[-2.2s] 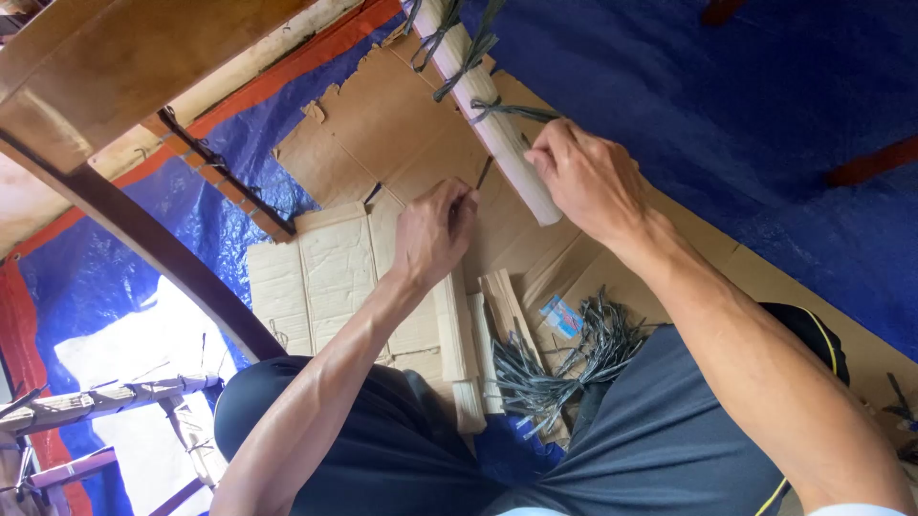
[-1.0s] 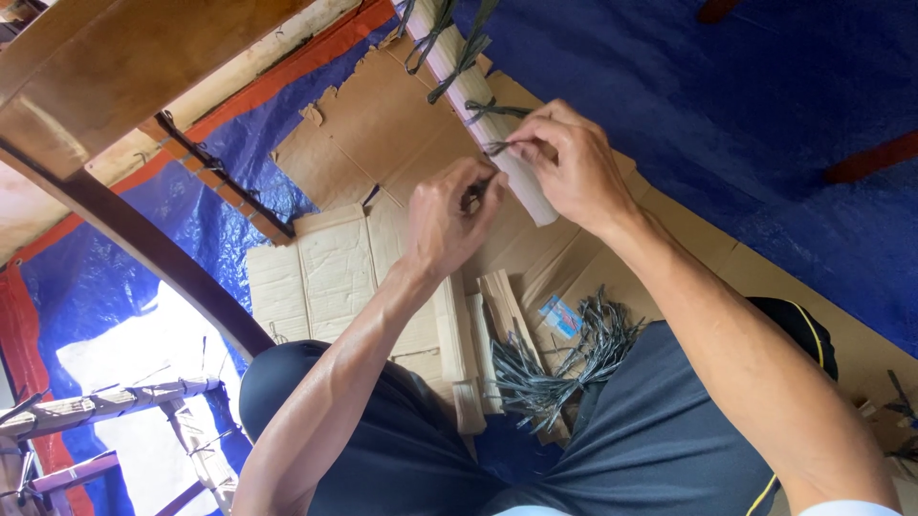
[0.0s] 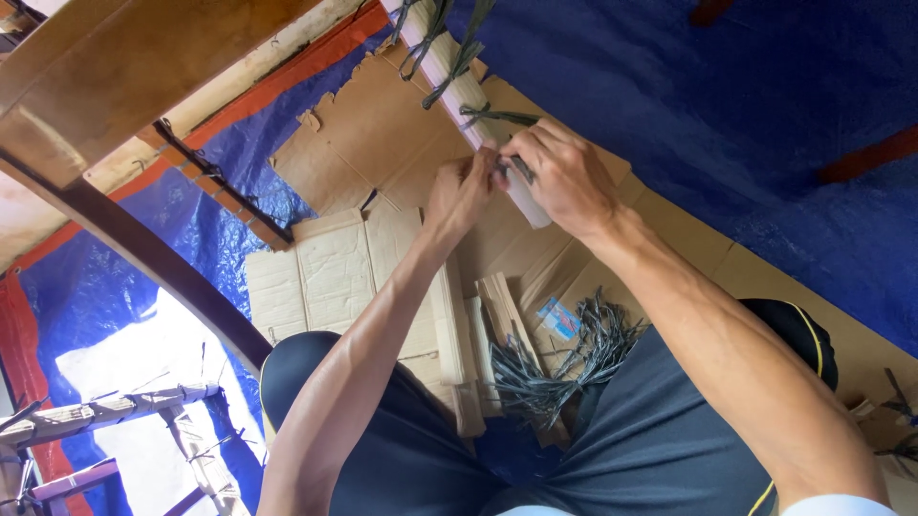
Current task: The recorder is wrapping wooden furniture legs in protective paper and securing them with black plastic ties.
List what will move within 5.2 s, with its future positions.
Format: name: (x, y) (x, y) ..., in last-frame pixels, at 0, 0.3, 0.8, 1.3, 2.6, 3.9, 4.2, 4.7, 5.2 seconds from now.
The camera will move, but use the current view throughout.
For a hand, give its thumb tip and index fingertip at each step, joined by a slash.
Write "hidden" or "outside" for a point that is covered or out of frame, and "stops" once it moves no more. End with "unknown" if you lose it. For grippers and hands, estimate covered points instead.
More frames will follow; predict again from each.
black plastic tie: (506, 163) (503, 151) (504, 152) (511, 157) (508, 158) (506, 168) (506, 169) (517, 158) (511, 134)
left hand: (488, 144)/(493, 182) (497, 152)/(500, 170) (453, 157)/(466, 155) (511, 178)/(497, 148) (508, 161)/(502, 156) (498, 149)/(492, 158) (489, 157)/(493, 155) (479, 163)/(480, 155) (559, 354)/(550, 336)
right hand: (513, 158)/(512, 151) (516, 155)/(519, 147) (563, 128)/(561, 132) (505, 163)/(511, 162) (519, 165)/(506, 158) (515, 160)/(516, 145) (513, 163)/(511, 149) (559, 157)/(562, 152) (614, 94)/(618, 109)

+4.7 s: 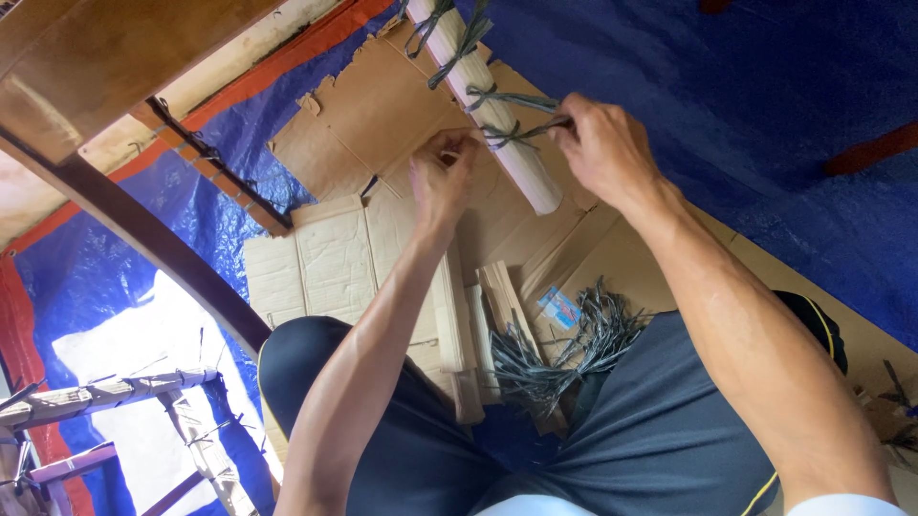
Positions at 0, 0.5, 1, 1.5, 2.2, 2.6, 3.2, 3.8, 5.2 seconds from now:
bundle of black plastic ties: (568, 368) (568, 368) (553, 309) (529, 244) (511, 244) (514, 244) (555, 313) (567, 327) (567, 327)
black plastic tie: (512, 136) (505, 112) stops
black plastic tie: hidden hidden hidden (567, 195) (537, 202) (539, 205) (576, 122) (521, 182) (499, 161)
left hand: (472, 142)/(473, 133) (555, 336)/(546, 318) (552, 327)/(548, 312) (537, 280)/(527, 278) (524, 278)/(518, 272) (527, 278)/(520, 274) (536, 309)/(517, 291) (537, 192)/(542, 180) (482, 172)/(487, 172)
right hand: (555, 134)/(559, 129) (615, 66)/(618, 83) (607, 58)/(617, 85) (556, 145)/(575, 154) (522, 169)/(524, 163) (521, 169)/(529, 163) (615, 41)/(601, 54) (529, 144)/(515, 127) (579, 150)/(576, 158)

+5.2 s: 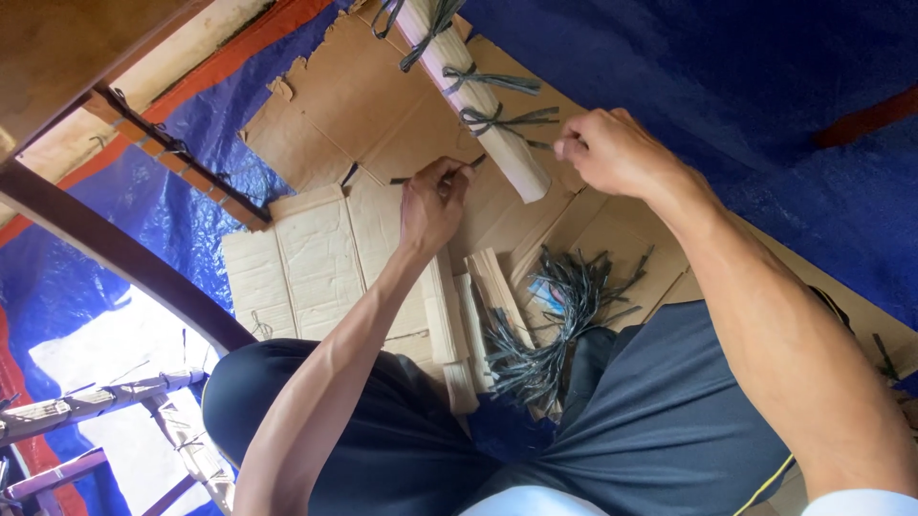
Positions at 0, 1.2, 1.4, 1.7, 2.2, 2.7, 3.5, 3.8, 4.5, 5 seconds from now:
black plastic tie: (480, 161) (477, 169) (487, 168) (491, 176) (497, 169) (497, 152) (509, 144) (508, 142) (508, 148) (498, 161)
left hand: (464, 173)/(469, 172) (501, 195)/(497, 185) (499, 186)/(490, 180) (458, 159)/(471, 140) (482, 149)/(499, 181) (470, 170)/(474, 173) (447, 163)/(465, 171) (447, 166)/(464, 173) (446, 167)/(464, 173) (476, 185)/(488, 185)
right hand: (564, 147)/(562, 155) (504, 187)/(480, 166) (506, 186)/(482, 172) (494, 177)/(485, 174) (498, 165)/(504, 156) (540, 124)/(552, 125) (536, 155)/(552, 162) (517, 143)/(522, 143) (517, 157)/(525, 158) (515, 161)/(512, 150)

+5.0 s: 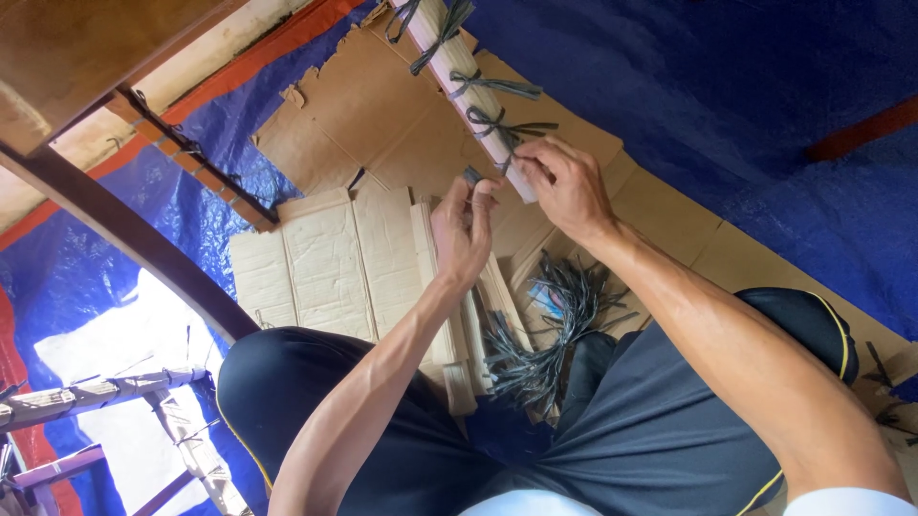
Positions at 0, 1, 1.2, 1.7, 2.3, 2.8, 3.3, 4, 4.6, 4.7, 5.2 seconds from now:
black plastic tie: (506, 162) (503, 158) (508, 156) (511, 152) (508, 159) (501, 156) (502, 154) (502, 157) (523, 158) (537, 141) (537, 141)
left hand: (486, 182)/(497, 184) (498, 175)/(489, 151) (495, 178)/(490, 169) (505, 168)/(503, 155) (503, 168)/(498, 158) (482, 174)/(464, 163) (518, 182)/(505, 170) (508, 189)/(502, 179) (503, 202)/(490, 197) (508, 231)/(501, 231) (559, 376)/(564, 353)
right hand: (523, 162)/(520, 153) (512, 167)/(509, 166) (515, 157)/(517, 158) (515, 156)/(523, 148) (520, 168)/(516, 156) (520, 168)/(523, 167) (510, 165)/(517, 174) (510, 161)/(515, 161) (549, 113)/(572, 113) (570, 91)/(586, 91) (616, 78)/(617, 96)

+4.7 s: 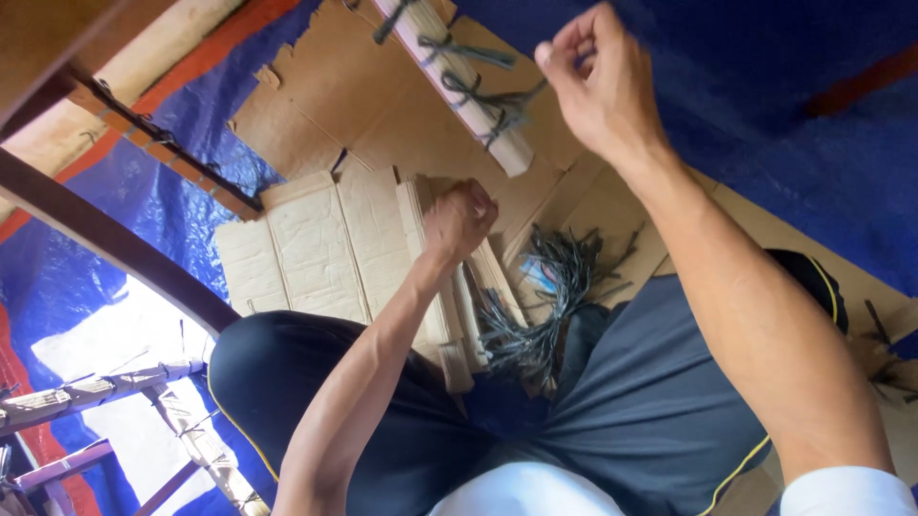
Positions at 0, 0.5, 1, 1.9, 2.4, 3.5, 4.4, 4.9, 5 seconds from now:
bundle of black plastic ties: (555, 311) (548, 305) (531, 245) (504, 248) (532, 267) (557, 312) stops
black plastic tie: hidden hidden hidden hidden (569, 132) (478, 136) (492, 149) (492, 165) (496, 170)
left hand: (493, 203)/(486, 204) (555, 346)/(559, 323) (530, 285)/(507, 270) (520, 286)/(509, 279) (537, 300)/(526, 296) (475, 141)/(479, 130) (471, 179)/(474, 176) (478, 190)/(479, 184) (493, 197)/(493, 189)
right hand: (543, 48)/(561, 48) (589, 30)/(591, 51) (555, 96)/(564, 106) (502, 205)/(515, 202) (599, 4)/(584, 42) (531, 116)/(522, 108) (536, 157)/(528, 149) (512, 158)/(510, 155) (509, 164)/(507, 161)

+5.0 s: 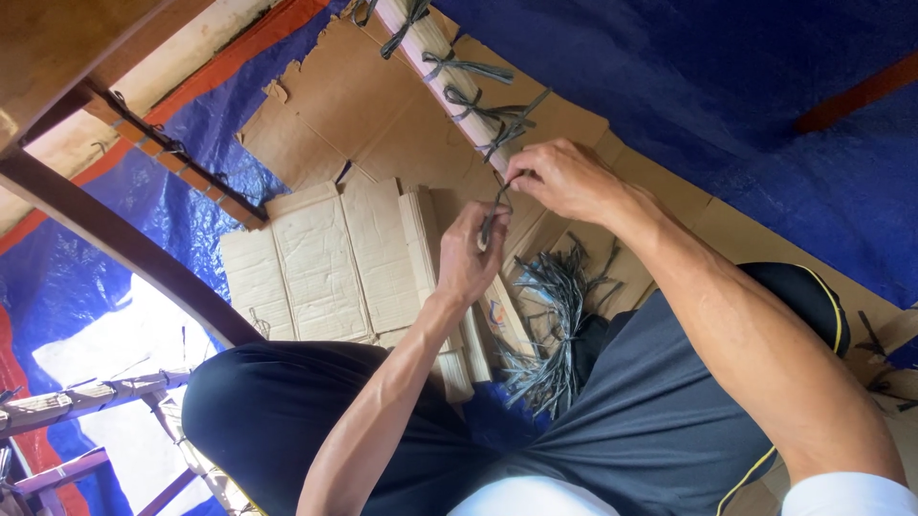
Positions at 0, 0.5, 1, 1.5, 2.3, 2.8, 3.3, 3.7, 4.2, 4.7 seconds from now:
black plastic tie: (501, 193) (507, 190) (503, 186) (496, 175) (511, 166) (508, 170) stops
left hand: (498, 220)/(498, 212) (511, 203)/(510, 198) (500, 192)/(492, 187) (489, 172)/(490, 182) (455, 179)/(456, 182) (461, 188)/(463, 190) (464, 191)/(468, 192) (473, 192)/(477, 194) (495, 197)/(490, 200) (509, 181)/(507, 169)
right hand: (513, 188)/(511, 184) (513, 195)/(499, 188) (507, 187)/(500, 181) (508, 168)/(512, 167) (560, 133)/(559, 126) (523, 159)/(528, 161) (523, 161)/(530, 158) (525, 163)/(529, 158) (516, 181)/(510, 172) (513, 183)/(508, 181)

